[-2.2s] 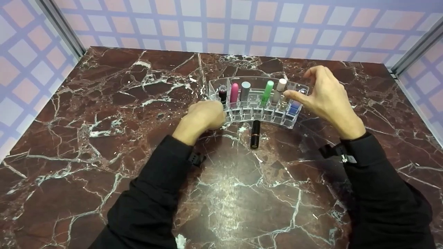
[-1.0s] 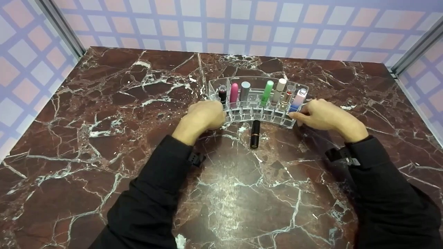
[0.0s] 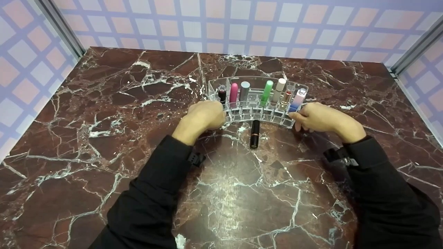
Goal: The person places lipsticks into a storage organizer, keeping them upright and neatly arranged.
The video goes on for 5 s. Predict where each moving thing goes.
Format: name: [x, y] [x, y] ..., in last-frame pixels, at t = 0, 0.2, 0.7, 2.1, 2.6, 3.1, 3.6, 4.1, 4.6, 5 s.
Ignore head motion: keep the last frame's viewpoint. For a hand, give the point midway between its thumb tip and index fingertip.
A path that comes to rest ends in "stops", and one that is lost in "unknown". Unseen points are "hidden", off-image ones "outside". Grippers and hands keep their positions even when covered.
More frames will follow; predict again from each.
left hand: [216, 117] [216, 116] [220, 116] [255, 121] [251, 125] stops

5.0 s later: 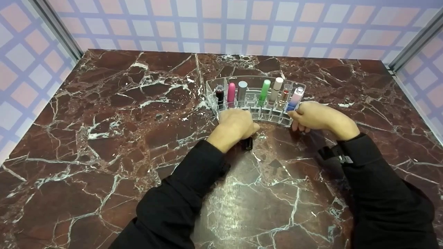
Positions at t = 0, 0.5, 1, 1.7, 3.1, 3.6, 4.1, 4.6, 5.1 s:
black lipstick with gold band: [248, 140] [248, 140] [248, 140] [255, 133] [269, 105] [270, 105] [269, 107] [268, 109] [267, 110]
left hand: [247, 126] [246, 126] [247, 126] [253, 118] [263, 97] [264, 93] [263, 94] stops
right hand: [288, 119] [288, 119] [289, 119] [289, 119] [273, 119] [274, 119] [272, 122] [270, 124] [268, 126]

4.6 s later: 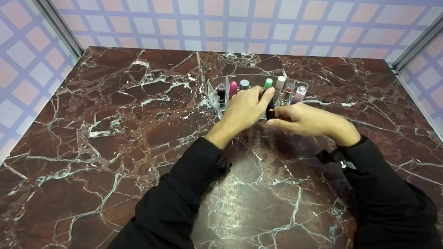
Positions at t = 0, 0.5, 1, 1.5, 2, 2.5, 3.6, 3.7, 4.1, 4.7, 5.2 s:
black lipstick with gold band: [270, 108] [269, 109] [269, 109] [269, 110] [269, 111] [269, 111] [268, 108] [270, 106] [273, 101] stops
left hand: [265, 94] [266, 96] [266, 97] [266, 98] [266, 98] [267, 99] [271, 91] [272, 90] [274, 81] stops
right hand: [272, 123] [270, 125] [271, 126] [270, 126] [270, 127] [270, 127] [267, 124] [267, 122] [266, 112] stops

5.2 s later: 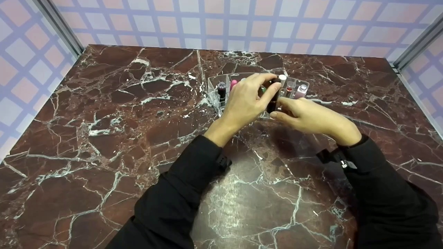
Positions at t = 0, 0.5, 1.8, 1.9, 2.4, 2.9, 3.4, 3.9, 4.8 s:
black lipstick with gold band: [273, 98] [271, 89] [257, 85] stops
left hand: [275, 78] [272, 75] [256, 76] [256, 77] [256, 80] [254, 79] [253, 77] [254, 77] [228, 54]
right hand: [267, 107] [272, 113] [279, 116] [279, 117] [279, 117] [279, 117] [278, 118] [279, 118] [306, 94]

